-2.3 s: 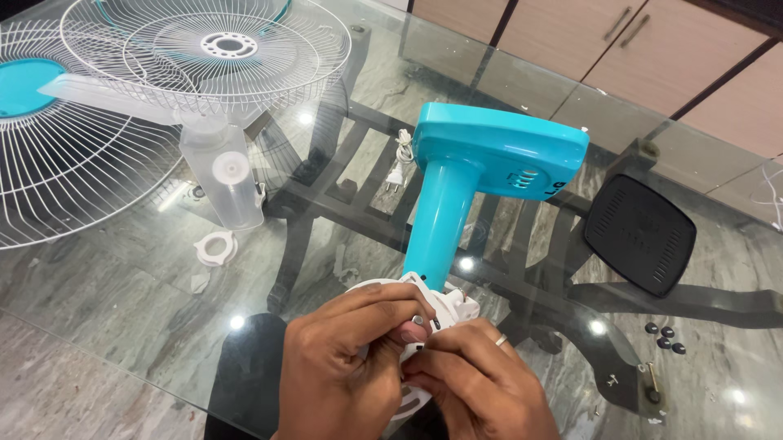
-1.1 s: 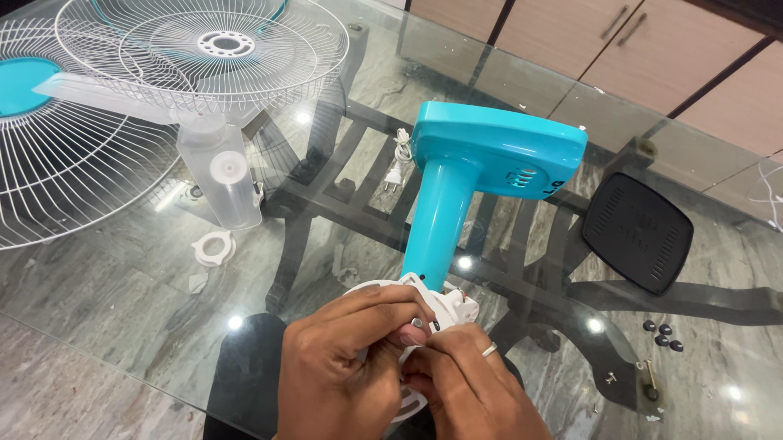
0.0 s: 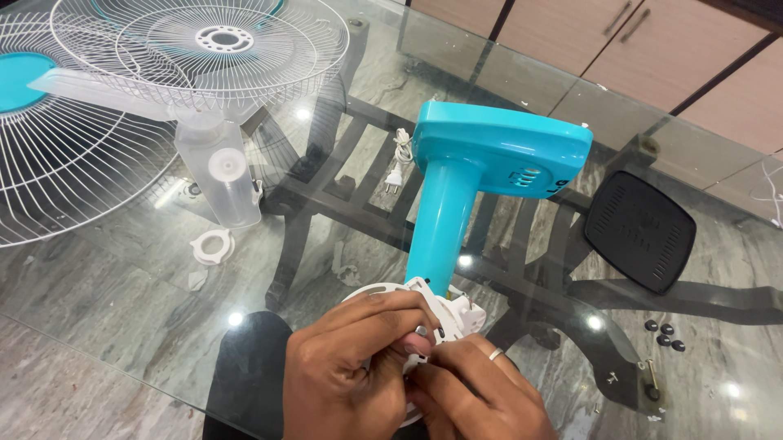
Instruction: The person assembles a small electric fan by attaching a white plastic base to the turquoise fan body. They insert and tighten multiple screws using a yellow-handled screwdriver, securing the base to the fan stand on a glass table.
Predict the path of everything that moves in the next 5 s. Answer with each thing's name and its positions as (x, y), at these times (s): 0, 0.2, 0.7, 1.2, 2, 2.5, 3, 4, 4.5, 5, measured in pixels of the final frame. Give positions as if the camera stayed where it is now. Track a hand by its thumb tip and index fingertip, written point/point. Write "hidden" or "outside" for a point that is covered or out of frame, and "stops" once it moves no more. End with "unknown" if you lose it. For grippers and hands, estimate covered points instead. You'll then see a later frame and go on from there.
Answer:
left hand: (406, 335)/(423, 326) (406, 334)/(424, 324) (413, 329)/(428, 327) (419, 328)/(428, 325) (411, 333)/(424, 319) (411, 338)/(429, 331) (406, 333)/(426, 332) (416, 334)/(430, 328) (418, 335)/(429, 331) (423, 334)/(432, 333)
right hand: (409, 391)/(417, 374) (411, 391)/(418, 365) (413, 377)/(417, 360) (416, 382)/(421, 365) (426, 386)/(426, 374) (430, 383)/(431, 361) (423, 387)/(409, 345) (423, 391)/(415, 368) (419, 395)/(422, 378) (423, 392)/(417, 359)

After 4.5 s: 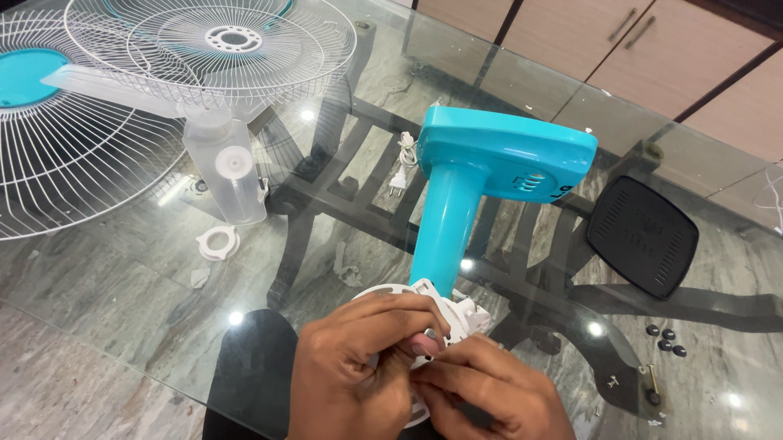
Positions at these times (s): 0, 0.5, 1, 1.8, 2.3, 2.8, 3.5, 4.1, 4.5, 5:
right hand: (421, 394)/(424, 376) (425, 390)/(419, 358) (437, 386)/(429, 373) (421, 381)/(428, 356) (432, 386)/(429, 378) (428, 395)/(424, 378) (425, 384)/(432, 363) (421, 381)/(427, 363) (430, 382)/(436, 360) (425, 394)/(430, 372)

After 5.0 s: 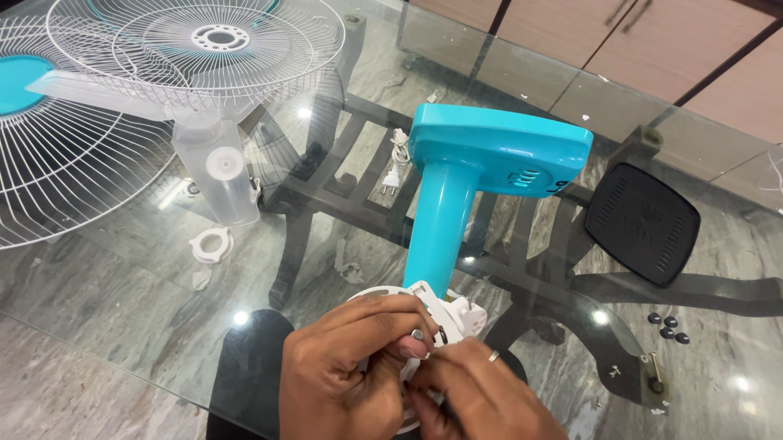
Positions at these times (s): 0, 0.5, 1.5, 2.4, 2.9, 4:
right hand: (417, 393)/(420, 371) (424, 382)/(423, 356) (426, 386)/(421, 363) (422, 385)/(416, 351) (417, 387)/(420, 367) (487, 355)/(491, 339)

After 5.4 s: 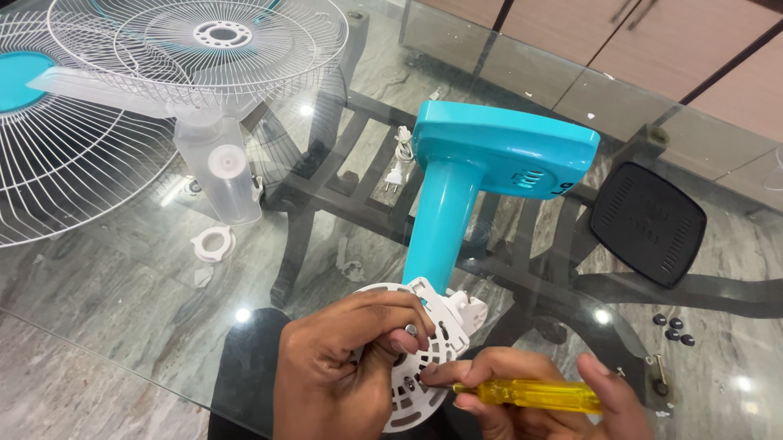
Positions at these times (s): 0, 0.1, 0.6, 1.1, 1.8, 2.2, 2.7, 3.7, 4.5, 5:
yellow-handled screwdriver: (514, 392) (511, 392) (502, 396) (475, 405) (449, 392) (447, 379) (435, 391) (446, 409) (449, 408) (457, 397)
left hand: (411, 322)/(418, 334) (399, 325)/(418, 327) (411, 327)/(418, 332) (400, 328)/(418, 328) (397, 326)/(420, 320) (395, 326)/(418, 324) (405, 320)/(417, 326) (395, 335)/(419, 331) (406, 324)/(416, 328) (405, 321)/(417, 327)
right hand: (585, 352)/(478, 372) (581, 347)/(472, 369) (518, 367)/(478, 342) (508, 386)/(450, 354) (480, 436)/(450, 391) (442, 403)/(464, 346) (469, 434)/(448, 387) (441, 420)/(431, 376) (412, 417)/(457, 372) (445, 405)/(471, 355)

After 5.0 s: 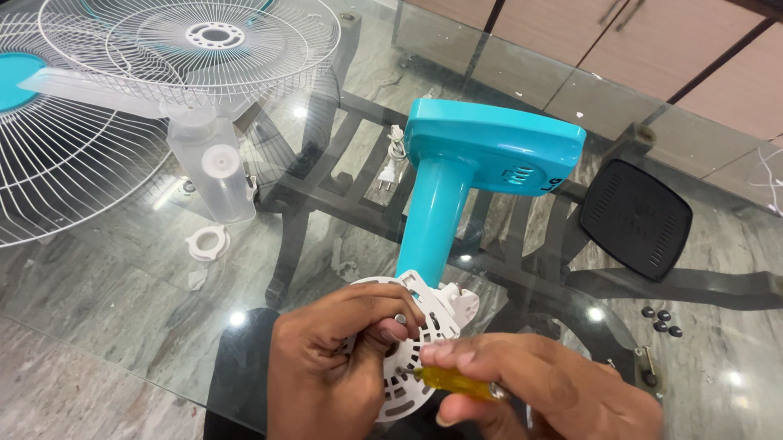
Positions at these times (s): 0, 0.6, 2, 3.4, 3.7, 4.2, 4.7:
round white slotted plastic base: (388, 348) (388, 341) (407, 339) (412, 341) (415, 347) stops
yellow-handled screwdriver: (449, 381) (480, 342) (464, 325) (485, 288) (501, 315) (551, 362) (516, 374)
left hand: (399, 312)/(411, 317) (398, 308)/(403, 304) (416, 356)/(423, 310) (418, 325)/(428, 324) (423, 330)/(435, 325) (424, 326)/(434, 322) (426, 334)/(437, 322)
right hand: (438, 389)/(462, 340) (419, 332)/(438, 276) (406, 316)/(413, 304) (469, 309)/(445, 264) (530, 297)/(478, 284) (556, 363)/(558, 334) (506, 381)/(542, 328)

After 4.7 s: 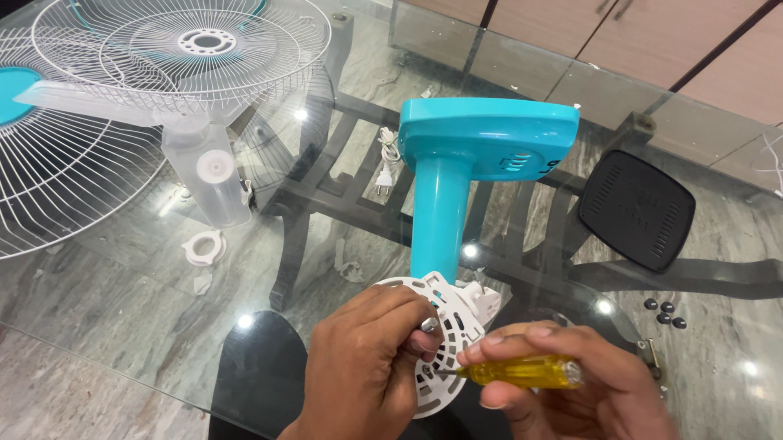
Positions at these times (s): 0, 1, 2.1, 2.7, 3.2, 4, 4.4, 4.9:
yellow-handled screwdriver: (508, 372) (467, 381) (462, 373) (466, 367) (467, 373) (440, 390) hidden hidden
right hand: (498, 379)/(534, 325) (503, 410)/(484, 362) (465, 402)/(465, 345) (471, 407)/(470, 350) (451, 396)/(467, 347) (480, 404)/(449, 366) (463, 429)/(467, 412) outside/(442, 424)

